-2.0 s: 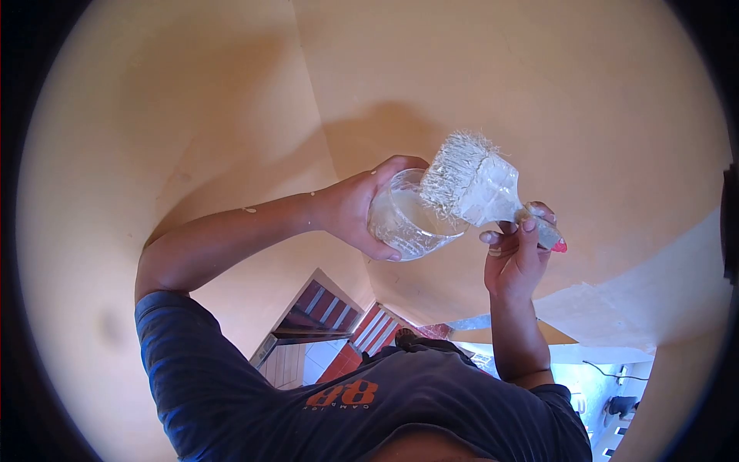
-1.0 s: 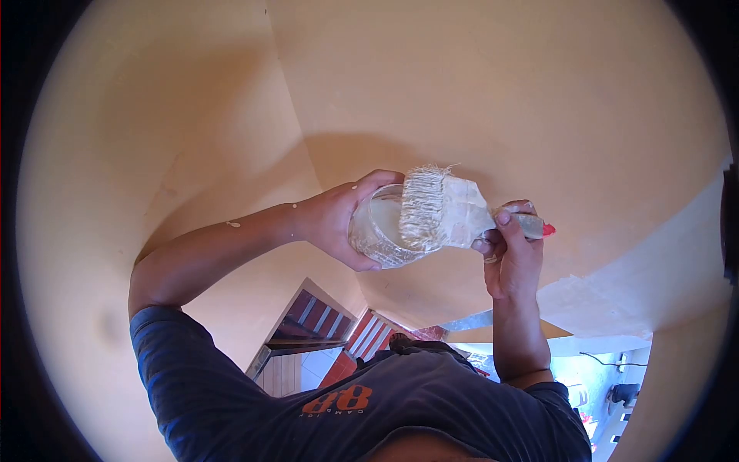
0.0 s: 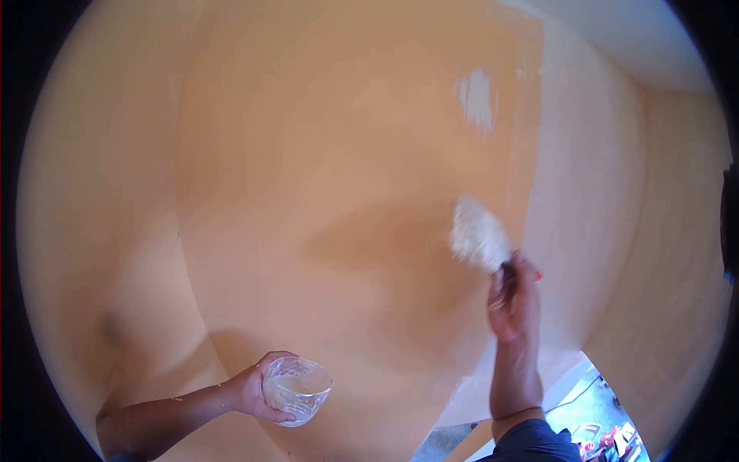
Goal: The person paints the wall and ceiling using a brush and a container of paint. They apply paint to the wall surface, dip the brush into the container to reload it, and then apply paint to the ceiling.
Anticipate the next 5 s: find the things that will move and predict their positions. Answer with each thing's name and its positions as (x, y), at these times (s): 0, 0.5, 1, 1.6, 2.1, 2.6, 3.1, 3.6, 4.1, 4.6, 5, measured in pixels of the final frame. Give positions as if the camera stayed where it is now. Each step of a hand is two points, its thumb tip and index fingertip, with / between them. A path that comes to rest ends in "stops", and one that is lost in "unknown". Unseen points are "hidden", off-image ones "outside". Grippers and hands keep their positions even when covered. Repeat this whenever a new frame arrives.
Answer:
paintbrush with red-tipped handle: (490, 243) (577, 59) (571, 46) (607, 167) (624, 224) (630, 166) (636, 198) (609, 305) (629, 222) (605, 317) (668, 266)
clear plastic paint container: (297, 390) (297, 389) (300, 391) (302, 392) (320, 397) (311, 393) (310, 388) (306, 390) (304, 387) (319, 396) (298, 385)
right hand: (521, 254)/(514, 251) (590, 78)/(595, 67) (586, 66)/(585, 52) (617, 187)/(619, 174) (642, 226)/(642, 215) (644, 179)/(644, 167) (646, 215)/(647, 205) (624, 311)/(625, 304) (640, 236)/(641, 224) (617, 322)/(618, 316) (652, 263)/(655, 251)

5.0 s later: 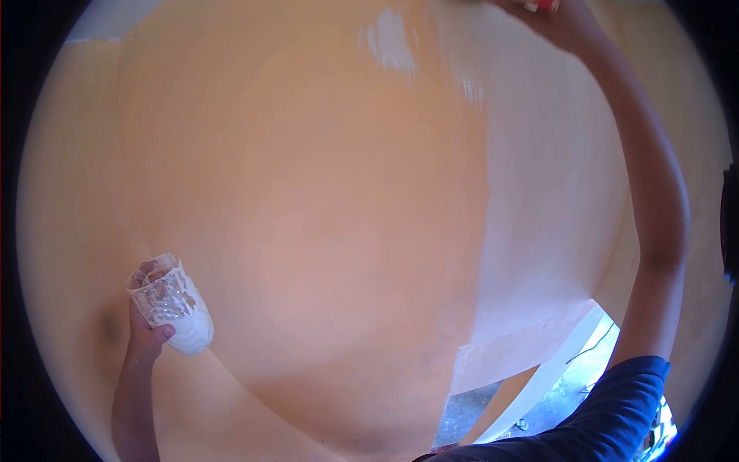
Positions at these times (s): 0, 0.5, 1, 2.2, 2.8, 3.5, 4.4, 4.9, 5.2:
paintbrush with red-tipped handle: (525, 3) (431, 38) (418, 154) outside outside (433, 96) (455, 181) (450, 138) (459, 223)
clear plastic paint container: (171, 305) (186, 293) (197, 291) (182, 282) stops
left hand: (170, 327)/(152, 264) (187, 313)/(164, 252) (200, 310)/(175, 254) (185, 301)/(159, 243) (186, 301)/(159, 241) (186, 299)/(165, 247) (175, 299)/(152, 243) stops
right hand: (500, 8)/outside (451, 50)/(449, 40) (445, 155)/(435, 142) outside outside (459, 101)/(449, 94) (477, 186)/(470, 175) (467, 157)/(462, 146) (475, 227)/(468, 216)

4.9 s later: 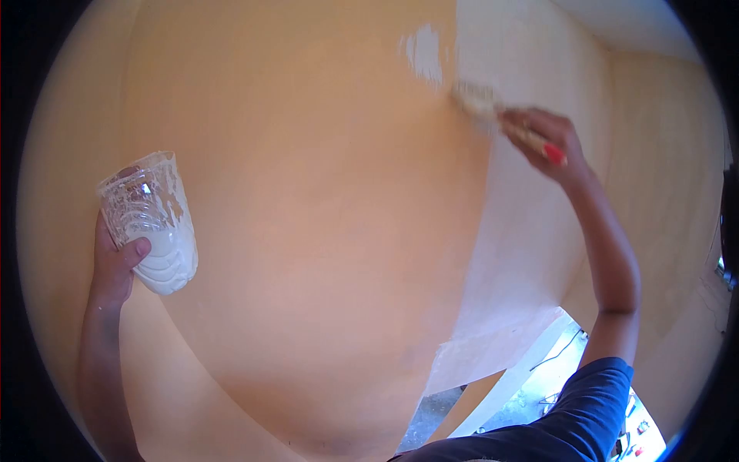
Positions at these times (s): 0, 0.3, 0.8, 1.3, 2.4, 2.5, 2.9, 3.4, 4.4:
paintbrush with red-tipped handle: (491, 111) (489, 205) (494, 131) (480, 222) (500, 92) (506, 68) (504, 175) outside outside
left hand: (142, 239)/(133, 178) (141, 243)/(133, 182) (140, 247)/(134, 185) (132, 244)/(124, 194) (133, 248)/(126, 195) (132, 248)/(125, 193) (144, 250)/(131, 184) stops
right hand: (507, 135)/(503, 121) (505, 213)/(500, 198) (506, 156)/(504, 139) (497, 242)/(486, 226) (517, 105)/(511, 90) (525, 88)/(515, 71) (523, 191)/(512, 176) (511, 3)/outside outside

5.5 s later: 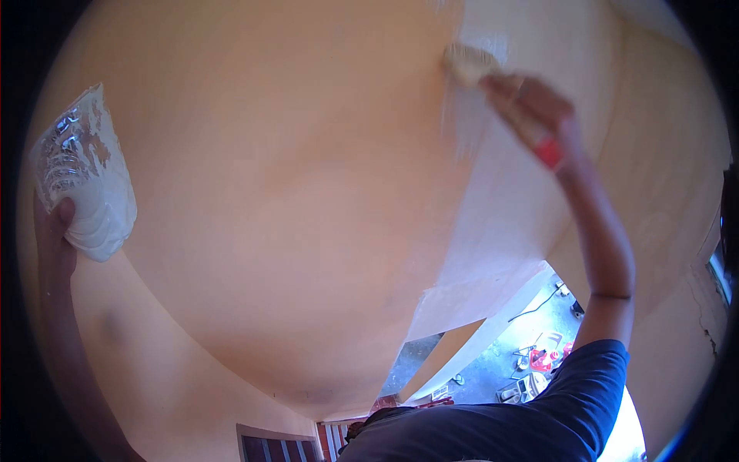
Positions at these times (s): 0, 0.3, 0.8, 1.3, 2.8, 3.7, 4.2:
paintbrush with red-tipped handle: (485, 76) (454, 244) (496, 83) (476, 267) (584, 98) (512, 82) (499, 122)
left hand: (72, 202)/(78, 133) (70, 204)/(74, 133) (70, 202)/(72, 128) (72, 205)/(75, 121) (71, 190)/(73, 128) (62, 208)/(62, 161) (58, 207)/(64, 158)
right hand: (505, 105)/(494, 87) (469, 258)/(463, 248) (519, 109)/(508, 89) (479, 256)/(480, 244) (545, 61)/(546, 82) (532, 85)/(534, 95) (510, 99)/(513, 121)

